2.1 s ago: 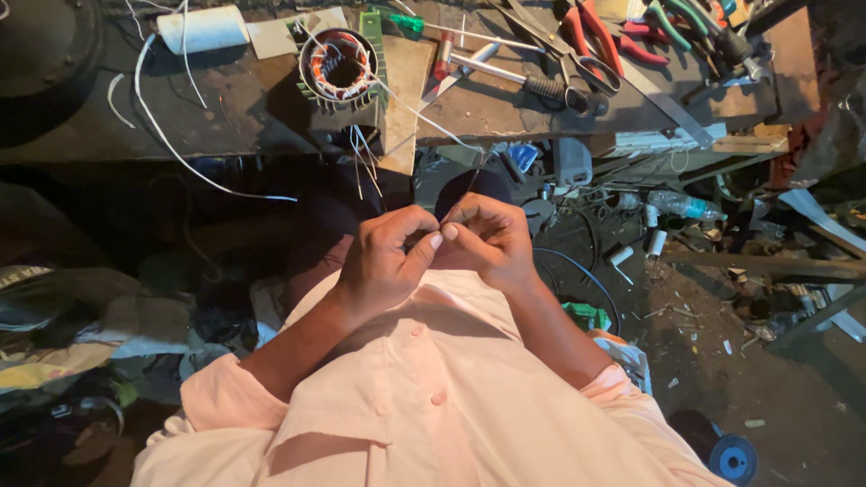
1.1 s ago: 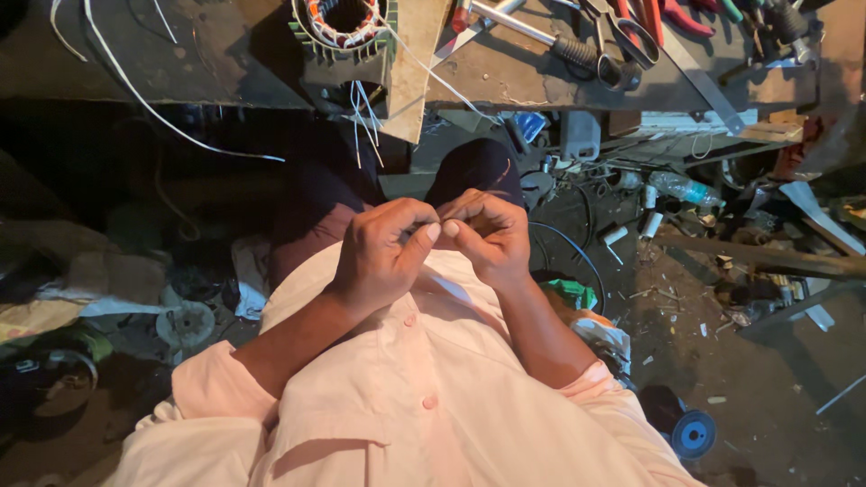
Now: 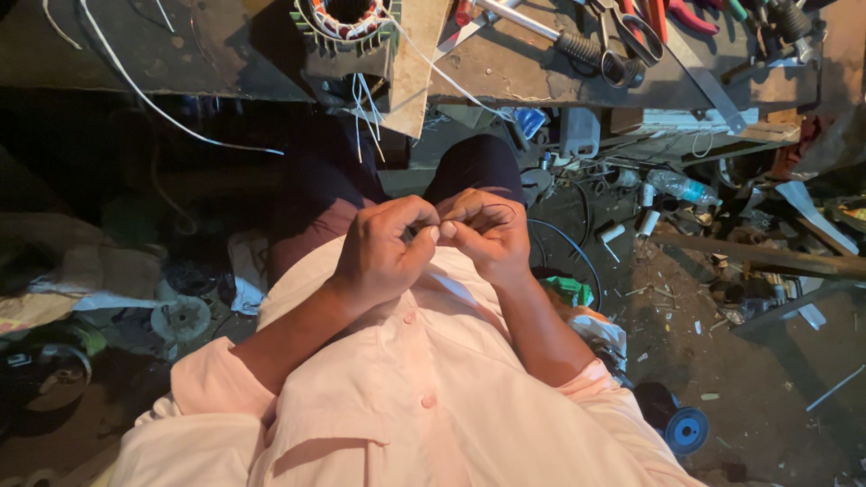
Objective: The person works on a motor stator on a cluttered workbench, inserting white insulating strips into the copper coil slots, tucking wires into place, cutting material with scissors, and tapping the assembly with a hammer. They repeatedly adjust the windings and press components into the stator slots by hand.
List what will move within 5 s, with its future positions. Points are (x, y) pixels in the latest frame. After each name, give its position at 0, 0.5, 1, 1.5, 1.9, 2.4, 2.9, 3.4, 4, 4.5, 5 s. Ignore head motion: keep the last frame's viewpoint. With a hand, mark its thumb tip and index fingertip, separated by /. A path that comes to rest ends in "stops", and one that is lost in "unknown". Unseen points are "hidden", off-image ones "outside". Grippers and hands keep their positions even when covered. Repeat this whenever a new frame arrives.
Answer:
thin copper wire needle: (484, 207) (438, 218) (477, 216) (474, 217) (487, 191) (546, 183) (604, 175) (589, 179) (532, 187) (507, 186) (497, 172)
white binding cord: (445, 77) (445, 77) (445, 77) (445, 77) (445, 77) (388, 28) (458, 74) (446, 83) (436, 96) (415, 94) (408, 88)
left hand: (430, 228)/(429, 226) (425, 218)/(423, 218) (427, 221)/(423, 219) (415, 216)/(410, 211) (432, 199)/(429, 188) (446, 88)/(435, 96) (560, 171)/(553, 166) (525, 182)/(514, 182) (520, 189)/(517, 181) (498, 172)/(502, 179) (484, 165)/(493, 154)
right hand: (446, 229)/(451, 227) (446, 221)/(449, 216) (441, 226)/(446, 226) (439, 229)/(445, 228) (454, 225)/(459, 222) (525, 226)/(530, 223) (585, 187)/(590, 182) (559, 190)/(566, 190) (530, 193)/(539, 190) (507, 195)/(517, 190) (494, 210)/(499, 197)

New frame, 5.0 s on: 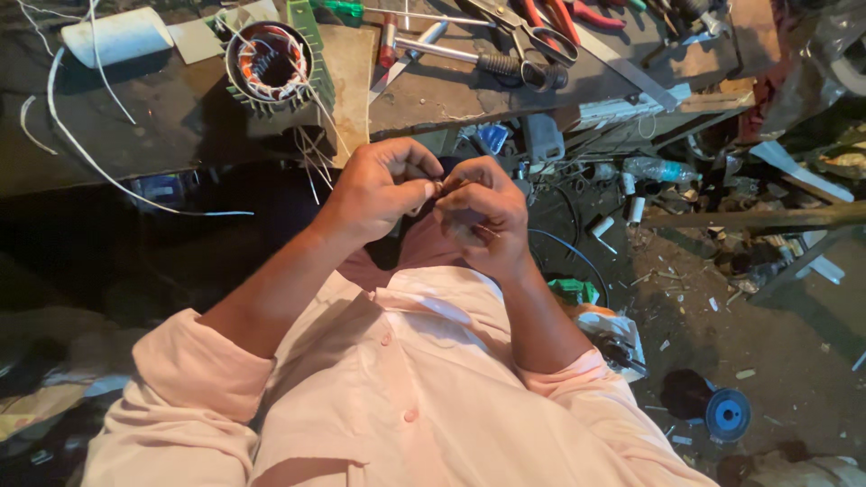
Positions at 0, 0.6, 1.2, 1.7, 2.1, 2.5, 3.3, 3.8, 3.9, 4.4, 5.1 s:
motor stator in green finned housing: (271, 64) (271, 64) (271, 64) (271, 64) (271, 64) (271, 64) (271, 64) (271, 64) (275, 65) (281, 62) (308, 75)
thin copper wire needle: (440, 188) (372, 144) (348, 143) (346, 154) (348, 168) (340, 182) (324, 213) (384, 144) (389, 146) (431, 139) hidden
white binding cord: (334, 130) (373, 172) (357, 173) (356, 180) (320, 126) (322, 145) (315, 178) (358, 169) (362, 156) (399, 145) (404, 90)
tan cardboard piece: (349, 92) (349, 92) (349, 92) (349, 92) (349, 92) (349, 92) (349, 92) (349, 92) (349, 92) (349, 92) (362, 114)
left hand: (429, 184)/(435, 172) (365, 151)/(355, 134) (343, 148)/(332, 136) (343, 154)/(332, 141) (343, 175)/(333, 152) (279, 207)/(272, 202) (304, 207)/(292, 205) (307, 143)/(228, 95) (328, 121)/(212, 49) (330, 90)/(222, 6) (325, 89)/(282, 44)
right hand: (445, 223)/(444, 210) (407, 189)/(416, 169) (403, 199)/(394, 168) (401, 203)/(387, 174) (395, 207)/(385, 181) (340, 241)/(326, 193) (337, 236)/(344, 205) (405, 159)/(398, 149) (410, 157)/(406, 148) (446, 153)/(445, 142) outside

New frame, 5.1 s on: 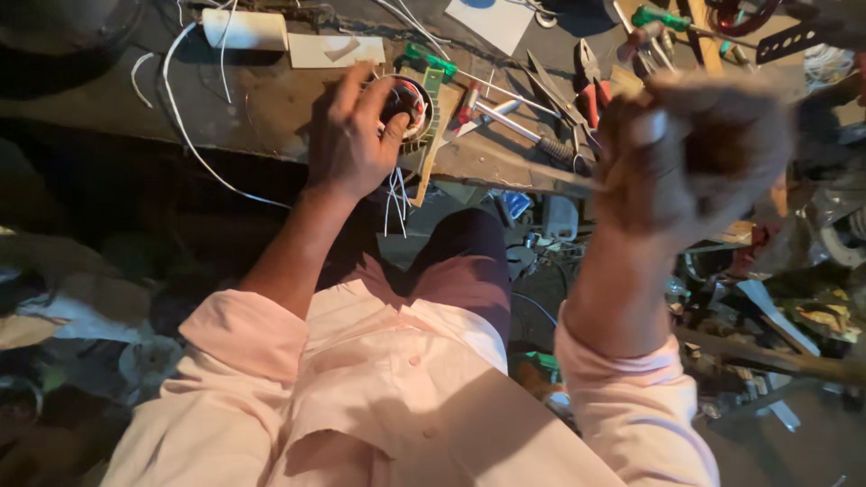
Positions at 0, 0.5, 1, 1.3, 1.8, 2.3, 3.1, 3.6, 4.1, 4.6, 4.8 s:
white binding cord: (521, 162) (431, 172) (425, 181) (421, 170) (423, 148) (423, 148) (426, 147) (426, 148) (427, 127) (445, 132) (416, 69)
tan cardboard piece: (430, 156) (416, 185) (407, 74) (407, 74) (407, 74) (407, 74) (407, 74) (407, 74) (407, 74) hidden hidden
left hand: (409, 126)/(386, 80) (402, 135)/(400, 129) (407, 145)/(409, 137) (405, 143)/(407, 134) (409, 145)/(415, 135) (406, 145)/(409, 136) (407, 147)/(404, 143) (402, 149)/(403, 141) (405, 144)/(401, 136) (429, 46)/(421, 48) (429, 50)/(423, 54)
right hand: (655, 114)/(666, 95) (487, 84)/(477, 81) (440, 154)/(438, 152) (442, 167)/(428, 150) (467, 92)/(458, 81) (444, 88)/(441, 83) (435, 102)/(432, 96) (434, 84)/(436, 86) (436, 82)/(437, 77) (434, 67)/(436, 53) (408, 110)/(400, 99)

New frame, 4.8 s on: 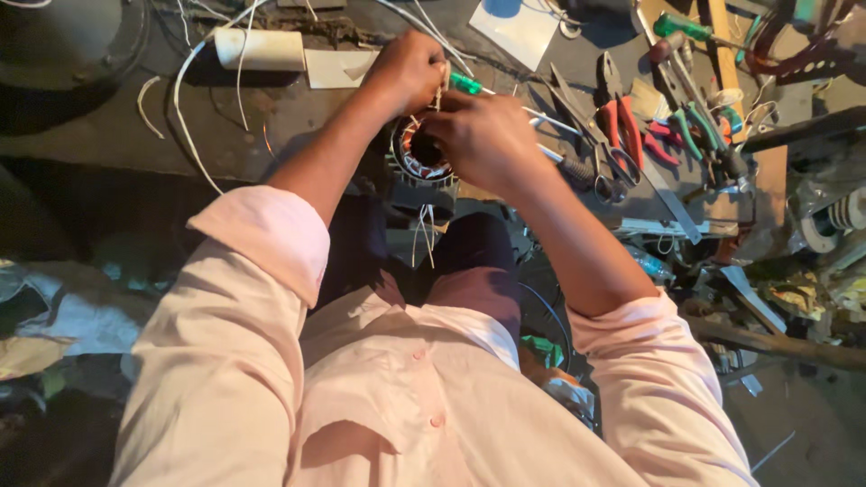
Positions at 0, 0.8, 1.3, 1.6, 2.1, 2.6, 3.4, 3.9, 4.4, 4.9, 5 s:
white binding cord: (441, 89) (455, 112) (452, 115) (451, 112) (433, 134) (433, 153) (430, 142) (430, 145) (428, 181) stops
left hand: (450, 64)/(443, 66) (447, 57)/(438, 67) (436, 63)/(430, 58) (438, 65)/(428, 68) (433, 68)/(424, 70) (427, 71)/(420, 80) (424, 110)/(421, 98) (420, 134)/(427, 129) (416, 114)/(436, 109) (427, 124)/(440, 111) (422, 122)/(440, 110)
right hand: (439, 141)/(430, 129) (478, 209)/(472, 196) (457, 175)/(473, 173) (454, 170)/(459, 168) (389, 183)/(385, 183) (456, 206)/(460, 185) (439, 86)/(447, 92) (436, 83)/(450, 89) (437, 127)/(450, 126) (439, 220)/(439, 219) (435, 232)/(436, 237)

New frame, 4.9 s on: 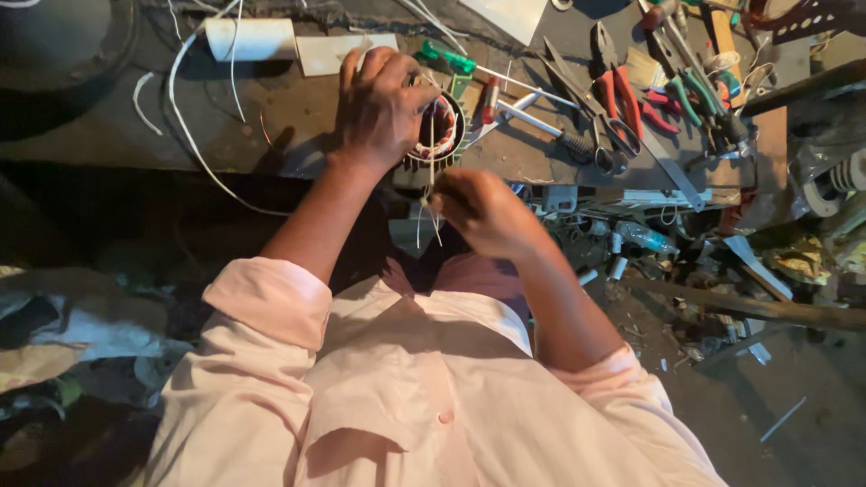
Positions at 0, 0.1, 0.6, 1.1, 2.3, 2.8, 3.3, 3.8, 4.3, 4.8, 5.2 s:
small hammer with red-tipped head: (537, 123) (537, 123) (537, 123) (537, 123) (537, 123) (537, 123) (531, 118) (602, 37) (517, 123) (491, 123) (510, 120)
white binding cord: (432, 156) (434, 160) (436, 125) (427, 129) (409, 169) (448, 97) (453, 126) (440, 122) (481, 88) stops
right hand: (441, 201)/(441, 200) (438, 213)/(439, 219) (462, 107)/(454, 116) (410, 160)/(408, 166) (368, 224)/(369, 222) (448, 16)/(442, 13) (527, 133)/(541, 118) (595, 62)/(594, 39) (524, 140)/(487, 139) (485, 133)/(446, 137) (525, 123)/(466, 124)

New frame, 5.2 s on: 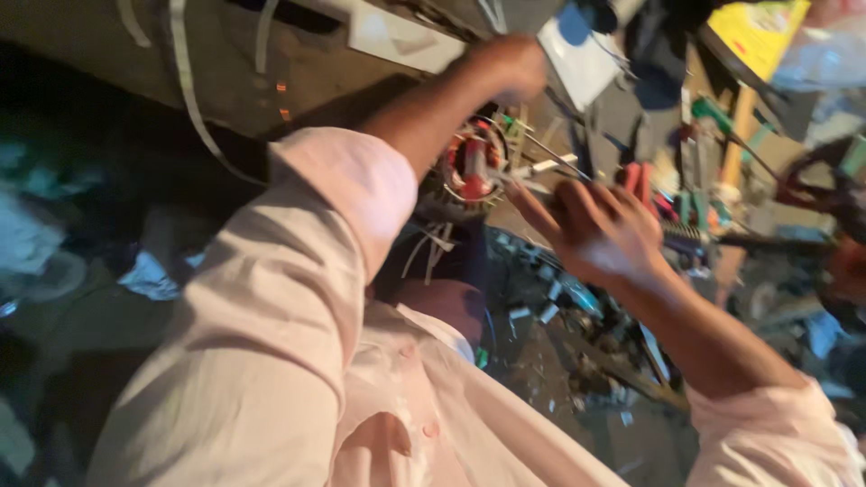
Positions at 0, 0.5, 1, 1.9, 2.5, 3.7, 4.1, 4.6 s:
small hammer with red-tipped head: (555, 198) (574, 167) (552, 175) (558, 186) (589, 182) (619, 132) stops
green-handled screwdriver: (539, 145) (539, 145) (539, 145) (539, 145) hidden (584, 95) (767, 267) (689, 226)
white binding cord: (522, 130) (521, 127) (519, 124) (515, 125) (493, 115) (489, 157) (489, 162) (489, 164)
left hand: (529, 83)/(506, 87) (526, 82)/(503, 86) (526, 83)/(502, 88) (525, 86)/(501, 89) (522, 80)/(496, 85) (505, 196)/(485, 197) (505, 200)/(486, 199) (507, 204)/(491, 200)
right hand: (563, 201)/(509, 180) (581, 189)/(542, 146) (568, 184)/(509, 163) (564, 198)/(521, 172) (589, 196)/(565, 161) (583, 108)/(594, 77) (795, 320)/(727, 254) (737, 264)/(676, 208)

